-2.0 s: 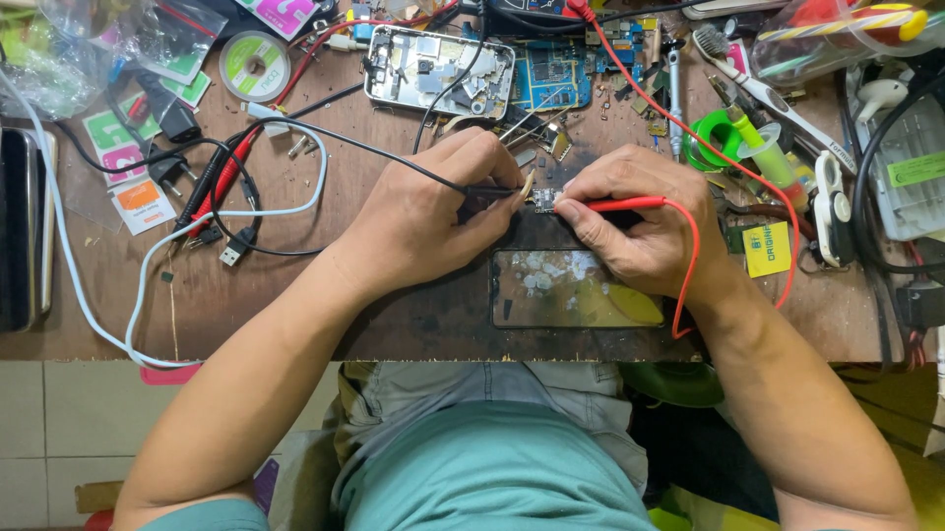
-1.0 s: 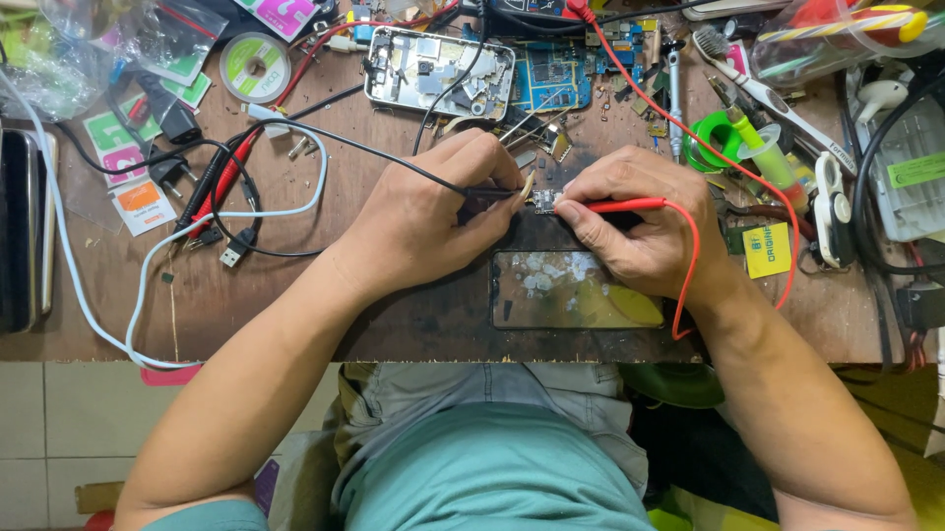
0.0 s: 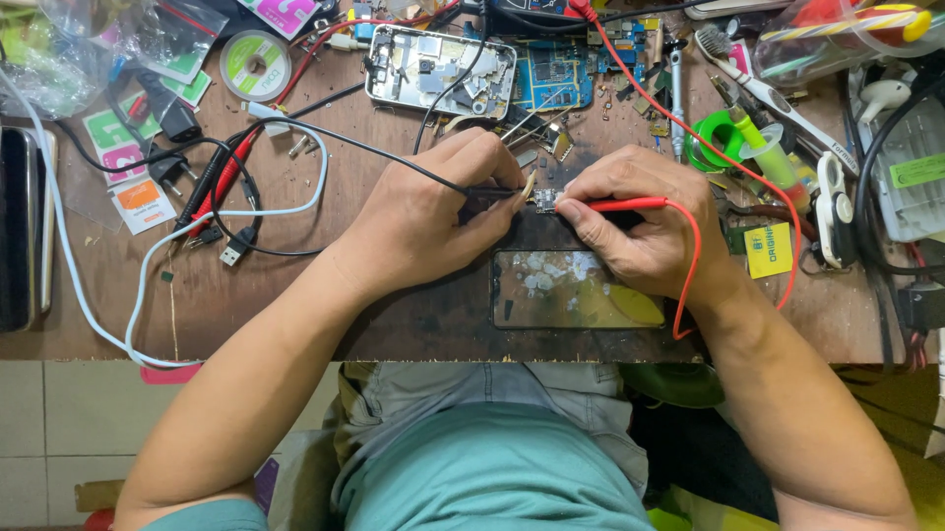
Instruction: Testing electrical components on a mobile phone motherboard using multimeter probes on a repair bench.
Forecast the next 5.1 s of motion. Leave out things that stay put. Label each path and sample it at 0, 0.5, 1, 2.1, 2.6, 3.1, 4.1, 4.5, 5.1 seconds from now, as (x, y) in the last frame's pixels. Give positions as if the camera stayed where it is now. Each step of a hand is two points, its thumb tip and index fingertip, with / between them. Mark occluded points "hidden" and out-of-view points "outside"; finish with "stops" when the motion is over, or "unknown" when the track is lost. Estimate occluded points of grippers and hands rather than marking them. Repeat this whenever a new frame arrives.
red multimeter probe: (623, 205) (623, 205) (632, 201) (689, 195) (679, 201) (689, 205) (642, 205) (657, 233) (650, 214)
black multimeter probe: (492, 193) (491, 192) (490, 197) (516, 202) (533, 204) (539, 213) (510, 190) (507, 192) (522, 227)
narrow black phone motherboard: (554, 199) (554, 199) (554, 199) (554, 199) (554, 199) (554, 199) (565, 206) (576, 210) (579, 209)
left hand: (517, 197)/(514, 183) (516, 198)/(513, 186) (517, 199)/(514, 187) (554, 196)/(538, 189) (565, 203)/(552, 193) (573, 208)/(562, 198) (554, 182)/(535, 176) (551, 184)/(532, 182) (562, 209)/(544, 209)
right hand: (562, 201)/(563, 204) (561, 202)/(562, 206) (580, 195)/(579, 193) (653, 180)/(651, 152) (644, 183)/(636, 179) (653, 185)/(648, 179) (607, 190)/(603, 170) (637, 195)/(612, 199) (606, 199)/(608, 178)

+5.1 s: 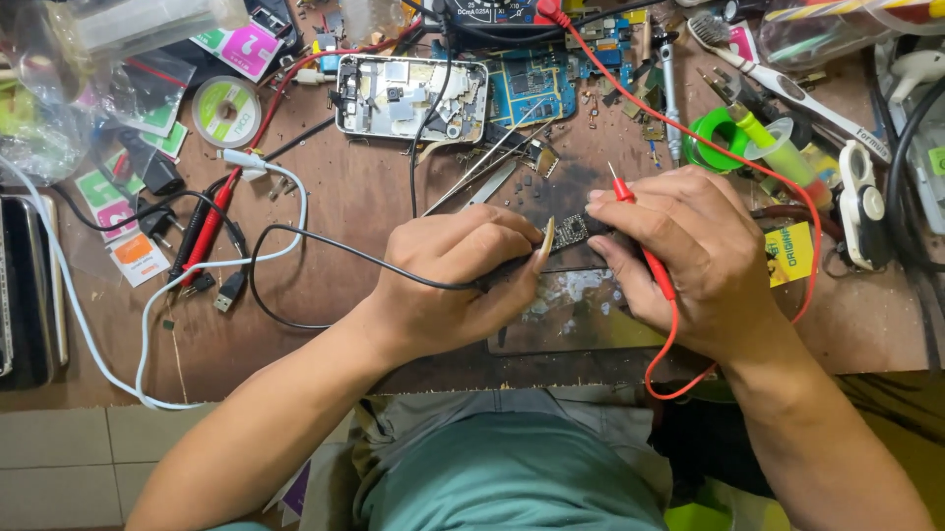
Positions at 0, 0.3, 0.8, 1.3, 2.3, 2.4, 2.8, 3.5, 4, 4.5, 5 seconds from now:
red multimeter probe: (644, 243) (647, 232) (648, 237) (659, 259) (652, 259) (651, 259) (651, 259) (661, 254) (654, 256) stops
black multimeter probe: (501, 273) (498, 255) (504, 257) (473, 243) (483, 252) stops
left hand: (542, 252)/(524, 252) (533, 240)/(524, 237) (539, 245)/(533, 236) (516, 223)/(500, 232) (506, 236)/(497, 242) stops
right hand: (596, 228)/(595, 208) (595, 217)/(599, 201) (593, 226)/(598, 199) (612, 234)/(600, 216) (612, 235)/(599, 230) stops

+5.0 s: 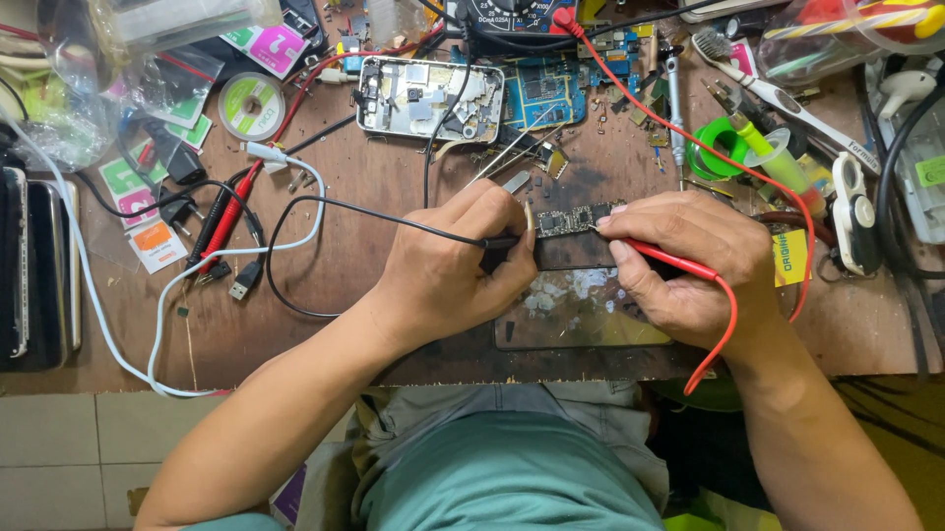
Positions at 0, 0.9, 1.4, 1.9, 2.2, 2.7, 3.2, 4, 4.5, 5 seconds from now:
red multimeter probe: (657, 254) (675, 219) (669, 218) stops
right hand: (618, 231)/(604, 232) (636, 212)/(632, 214) (628, 210)/(626, 214) (630, 207)/(627, 208) (630, 206)/(627, 207) (628, 208)/(626, 208) stops

